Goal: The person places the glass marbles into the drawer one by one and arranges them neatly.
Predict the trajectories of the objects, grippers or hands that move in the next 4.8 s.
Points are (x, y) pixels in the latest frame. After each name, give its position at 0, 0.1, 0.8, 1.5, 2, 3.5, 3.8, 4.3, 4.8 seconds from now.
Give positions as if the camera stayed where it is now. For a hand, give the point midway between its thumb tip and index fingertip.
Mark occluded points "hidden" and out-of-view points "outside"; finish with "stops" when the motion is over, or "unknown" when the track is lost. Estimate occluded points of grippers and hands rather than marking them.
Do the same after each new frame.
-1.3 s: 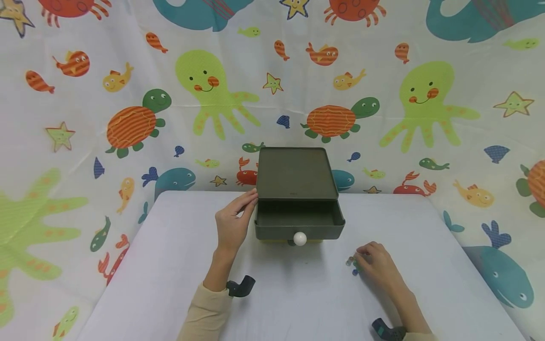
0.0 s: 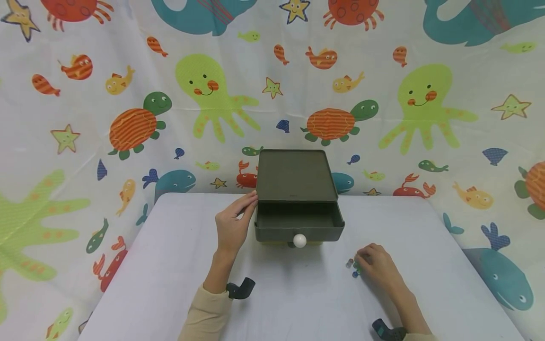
yellow-green glass marble: (356, 259) (356, 258) (359, 257) (358, 255) (357, 252) (357, 247) (357, 245) (356, 243) (354, 239)
right hand: (354, 258) (355, 258) (357, 256) (355, 254) (354, 252) (355, 248) (355, 246) (354, 245) (351, 241)

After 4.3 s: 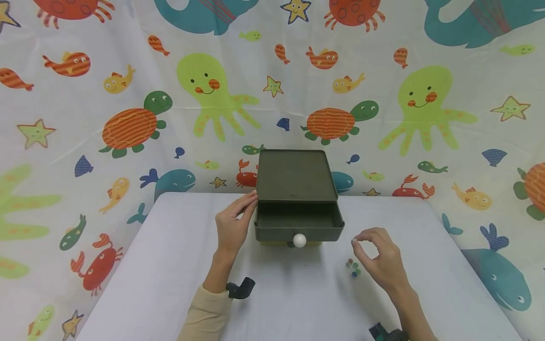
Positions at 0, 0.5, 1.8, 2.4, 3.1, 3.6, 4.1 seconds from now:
yellow-green glass marble: (353, 241) (351, 237) (327, 221) (319, 217) (306, 221) stops
right hand: (352, 243) (349, 239) (325, 223) (319, 221) (322, 221) (326, 222) (332, 224)

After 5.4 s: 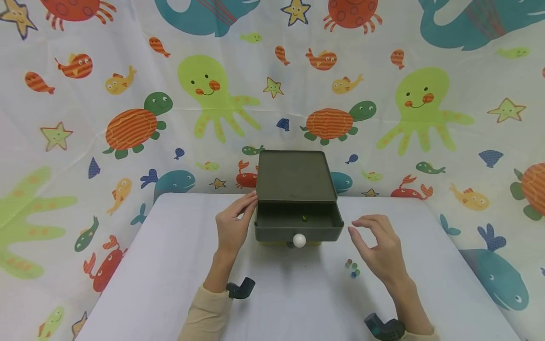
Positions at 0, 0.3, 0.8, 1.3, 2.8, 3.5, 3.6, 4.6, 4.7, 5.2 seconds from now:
right hand: (347, 229) (351, 231) (353, 236) (352, 241) (357, 260) (359, 266) (358, 267) (354, 271) stops

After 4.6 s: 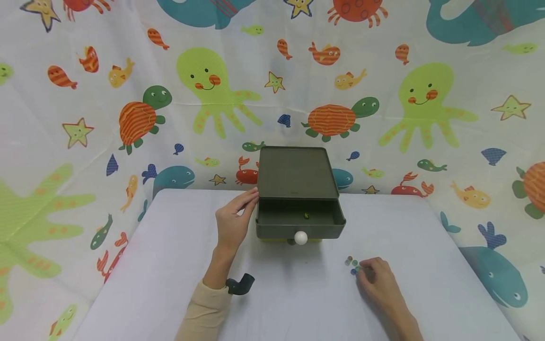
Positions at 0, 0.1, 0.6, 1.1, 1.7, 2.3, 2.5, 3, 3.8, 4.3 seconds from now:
green glass marble: (358, 269) (358, 269) (357, 268) (357, 269) (359, 268) (360, 264) (360, 262) (360, 256) (363, 246) (361, 242)
right hand: (357, 270) (356, 270) (355, 270) (355, 271) (357, 270) (359, 267) (359, 266) (359, 259) (360, 249) (359, 244)

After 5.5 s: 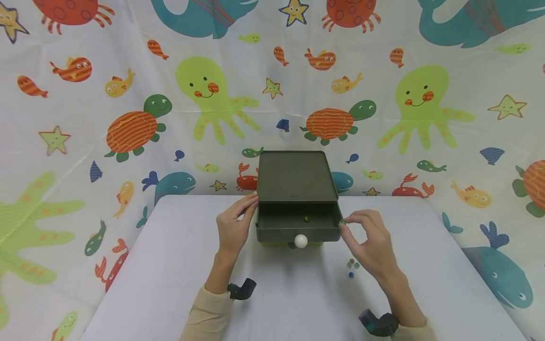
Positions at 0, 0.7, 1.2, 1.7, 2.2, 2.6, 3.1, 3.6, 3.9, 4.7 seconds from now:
green glass marble: (342, 223) (329, 216) (314, 222) stops
right hand: (339, 226) (326, 222) (326, 222) (331, 223) (336, 224) (341, 226) (349, 230) (352, 234) (353, 236) (354, 251)

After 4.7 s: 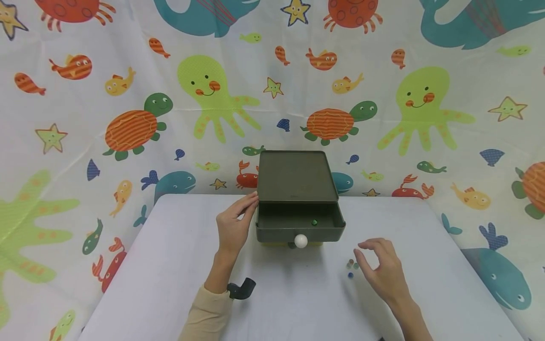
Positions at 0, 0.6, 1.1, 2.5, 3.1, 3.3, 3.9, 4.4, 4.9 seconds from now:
right hand: (354, 251) (352, 262) (351, 268) (348, 277) (348, 278) (348, 278) (349, 278) (350, 274) (350, 269)

